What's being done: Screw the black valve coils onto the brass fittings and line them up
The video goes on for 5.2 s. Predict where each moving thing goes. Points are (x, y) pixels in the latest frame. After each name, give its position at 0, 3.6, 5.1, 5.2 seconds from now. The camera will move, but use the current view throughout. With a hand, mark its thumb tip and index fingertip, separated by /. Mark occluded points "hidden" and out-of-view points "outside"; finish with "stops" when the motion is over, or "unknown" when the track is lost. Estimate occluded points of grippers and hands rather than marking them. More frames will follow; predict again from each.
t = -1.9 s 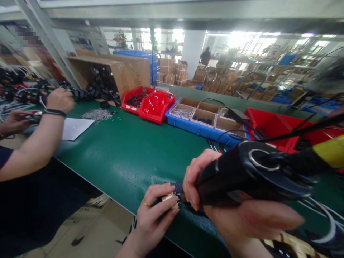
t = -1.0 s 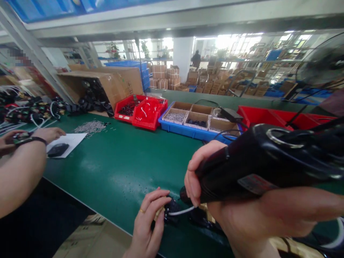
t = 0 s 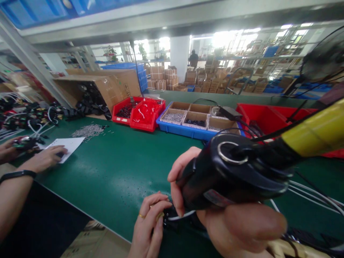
black electric screwdriver with yellow-taped cord: (223, 174) (263, 125) stops
bunch of five black valve coils: hidden (232, 230) (220, 191) (220, 191)
left hand: (159, 214)/(170, 206) (221, 230)/(215, 205) (219, 169)/(218, 164) (240, 190)/(240, 177)

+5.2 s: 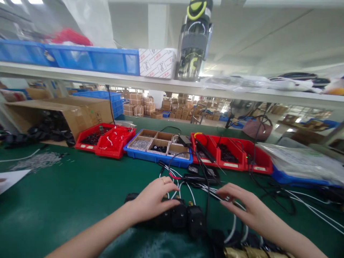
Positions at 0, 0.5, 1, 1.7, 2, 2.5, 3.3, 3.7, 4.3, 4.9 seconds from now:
bunch of black valve coils with brass fittings: (245, 247) outside (264, 250) (273, 229) (274, 233) (306, 246) stops
black valve coil with brass fitting and black cable: hidden hidden (219, 243) (228, 231) (221, 228) (228, 229) (223, 215) (243, 183) (257, 179) (255, 193)
left hand: (178, 206)/(180, 195) outside/(252, 249) (249, 235)/(235, 220) (233, 223)/(227, 204) (213, 244)/(221, 215) (208, 206)/(217, 204) (213, 201)/(207, 203) (226, 223)/(212, 206) outside (202, 113)/(202, 113)
right hand: (219, 200)/(216, 199) outside/(259, 240) (246, 222)/(243, 225) (258, 215)/(248, 200) (246, 254)/(245, 213) (242, 239)/(230, 214) (223, 219)/(222, 206) (236, 188)/(240, 183) (247, 185)/(252, 171) (248, 199)/(255, 182)

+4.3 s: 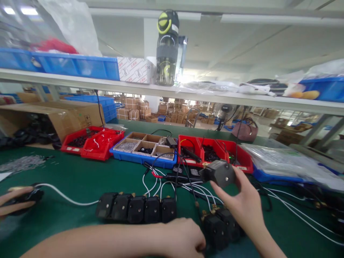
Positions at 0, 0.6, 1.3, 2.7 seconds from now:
black valve coil with brass fitting and black cable: (220, 174) (219, 188) (185, 209) (183, 219)
left hand: outside (176, 115)/(178, 115) (156, 182)/(153, 181) (186, 234)/(192, 208)
right hand: (210, 180)/(218, 168) (213, 194)/(221, 178) (196, 220)/(181, 197) (229, 247)/(225, 213)

